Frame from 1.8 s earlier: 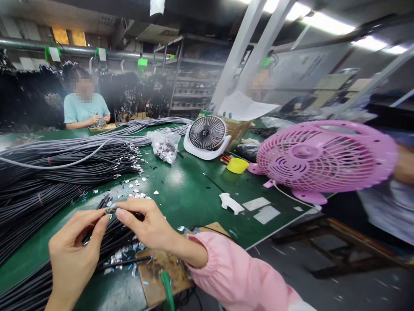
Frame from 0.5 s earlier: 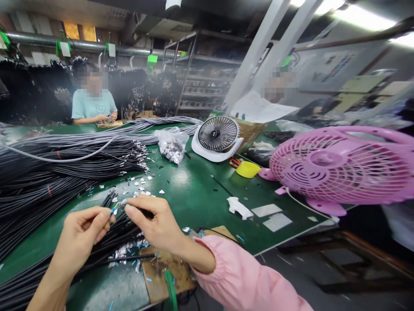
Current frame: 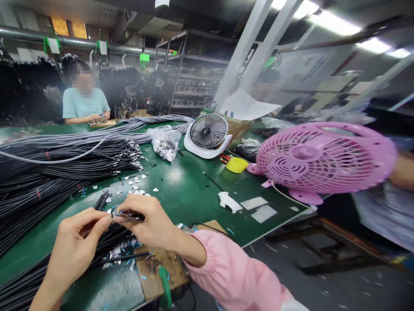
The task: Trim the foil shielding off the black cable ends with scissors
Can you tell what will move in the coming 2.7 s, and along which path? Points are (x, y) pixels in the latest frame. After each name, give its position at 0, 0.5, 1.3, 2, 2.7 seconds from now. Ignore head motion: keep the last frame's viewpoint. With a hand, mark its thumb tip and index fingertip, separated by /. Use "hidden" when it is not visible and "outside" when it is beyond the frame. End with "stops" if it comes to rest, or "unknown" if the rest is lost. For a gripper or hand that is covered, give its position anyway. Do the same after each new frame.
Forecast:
small black thread snips: (129, 215) (136, 202) (143, 190) (136, 221) (136, 210)
left hand: (115, 216)/(115, 225) (118, 226)/(109, 238) (108, 218)/(100, 229) (115, 215)/(104, 229) (112, 218)/(107, 227)
right hand: (113, 215)/(117, 223) (110, 219)/(121, 223) (121, 192)/(131, 206) (115, 219)/(112, 219) (117, 209)/(115, 216)

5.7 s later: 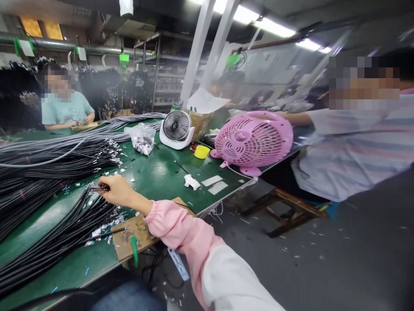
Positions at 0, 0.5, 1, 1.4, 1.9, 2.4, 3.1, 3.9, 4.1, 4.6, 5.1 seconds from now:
small black thread snips: (101, 187) (97, 197) (98, 200) (102, 203) (104, 203) (104, 203) (103, 203) (108, 176) (123, 164) (123, 165) (115, 180)
black cable with foil end: hidden hidden hidden hidden hidden hidden hidden hidden (78, 203) (83, 185) (85, 189)
right hand: (96, 189)/(94, 189) (96, 198)/(96, 200) (99, 203)/(100, 204) (102, 204)/(102, 206) (105, 204)/(103, 207) (105, 204)/(103, 207) (105, 204)/(104, 206) (98, 179)/(105, 189) (116, 152)/(119, 170) (114, 155)/(117, 172) (99, 184)/(103, 188)

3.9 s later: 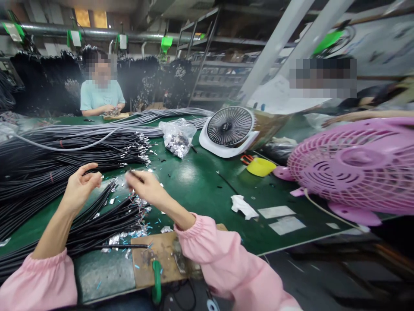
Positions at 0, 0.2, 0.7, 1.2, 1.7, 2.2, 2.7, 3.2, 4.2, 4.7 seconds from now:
small black thread snips: (135, 176) (156, 166) (156, 168) (144, 186) (146, 189) (143, 188) (141, 190) (141, 191) (136, 201) (151, 172)
black cable with foil end: hidden (99, 196) (106, 179) (108, 188) (106, 195) (110, 198) (103, 191) (104, 194) (117, 202) (117, 204)
left hand: (106, 178)/(99, 170) (106, 189)/(98, 190) (109, 183)/(107, 181) (125, 189)/(120, 180) (116, 186)/(121, 188) (124, 190)/(123, 200) (121, 185)/(118, 192) (122, 185)/(118, 192) (121, 194)/(128, 199) (134, 199)/(129, 211)
right hand: (123, 177)/(129, 191) (149, 149)/(150, 173) (146, 153)/(148, 176) (125, 187)/(128, 191) (126, 185)/(127, 195) (128, 188)/(131, 196) (124, 185)/(117, 188) (126, 185)/(120, 188) (133, 194)/(126, 197) (128, 174)/(132, 178)

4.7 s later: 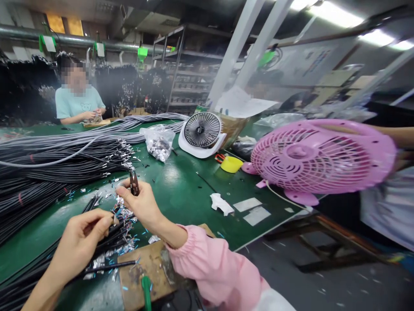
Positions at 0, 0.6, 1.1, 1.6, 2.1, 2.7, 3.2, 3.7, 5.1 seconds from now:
small black thread snips: (134, 183) (109, 204) (108, 202) (127, 209) (127, 206) (126, 195) (123, 208) (120, 208) (125, 213)
black cable with foil end: (98, 224) (80, 218) (77, 225) (83, 225) (87, 224) (90, 220) (83, 226) (72, 237) (77, 233)
left hand: (116, 216)/(113, 229) (100, 210)/(99, 210) (94, 210)/(95, 210) (101, 214)/(102, 217) (108, 215)/(104, 201) (103, 214)/(102, 210) (101, 211)/(101, 215) (85, 218)/(91, 217) (88, 219)/(93, 215)
right hand: (109, 188)/(115, 192) (104, 206)/(109, 200) (104, 206)/(109, 202) (108, 207)/(105, 212) (109, 208)/(115, 220) (99, 214)/(107, 215) (106, 210)/(112, 222) (107, 207)/(99, 204) (105, 213)/(103, 223)

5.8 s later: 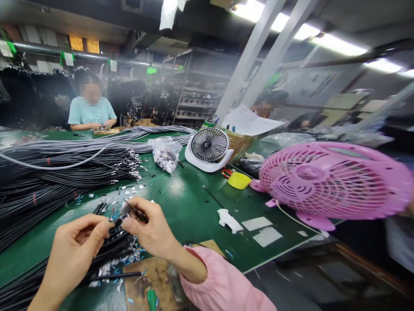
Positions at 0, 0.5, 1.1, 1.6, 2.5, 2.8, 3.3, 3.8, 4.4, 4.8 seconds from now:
small black thread snips: (136, 213) (140, 207) (143, 191) (139, 208) (141, 215) (139, 208) (134, 215) (136, 221) stops
left hand: (115, 220)/(111, 233) (120, 224)/(116, 231) (118, 221)/(110, 233) (117, 224)/(110, 238) (119, 223)/(117, 231) (117, 219)/(121, 213) (109, 221)/(110, 218) (111, 222)/(114, 221) (110, 225)/(115, 217) (109, 219)/(110, 226)
right hand: (112, 214)/(118, 220) (113, 219)/(125, 227) (130, 198)/(140, 208) (114, 217)/(126, 227) (125, 213)/(130, 223) (117, 216)/(121, 225) (119, 213)/(111, 213) (121, 215)/(114, 230) (120, 215)/(114, 229) (123, 215)/(122, 233)

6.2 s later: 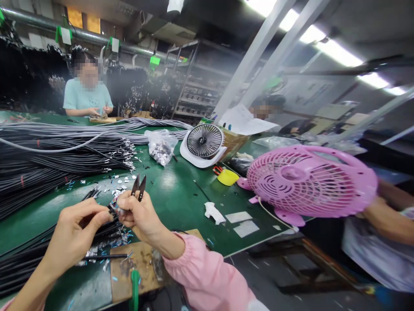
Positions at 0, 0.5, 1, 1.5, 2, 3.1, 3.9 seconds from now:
small black thread snips: (138, 190) (134, 201) (134, 202) (134, 206) (132, 205) (138, 196) (135, 200)
left hand: (108, 209)/(110, 224) (101, 206)/(104, 221) (103, 207)/(105, 217) (105, 209)/(107, 212) (104, 210)/(107, 212) (104, 209)/(103, 218) (104, 209)/(106, 213)
right hand: (118, 197)/(126, 204) (115, 200)/(119, 210) (117, 205)/(121, 214) (118, 204)/(118, 213) (118, 205)/(118, 211) (114, 202)/(115, 208) (118, 205)/(120, 210)

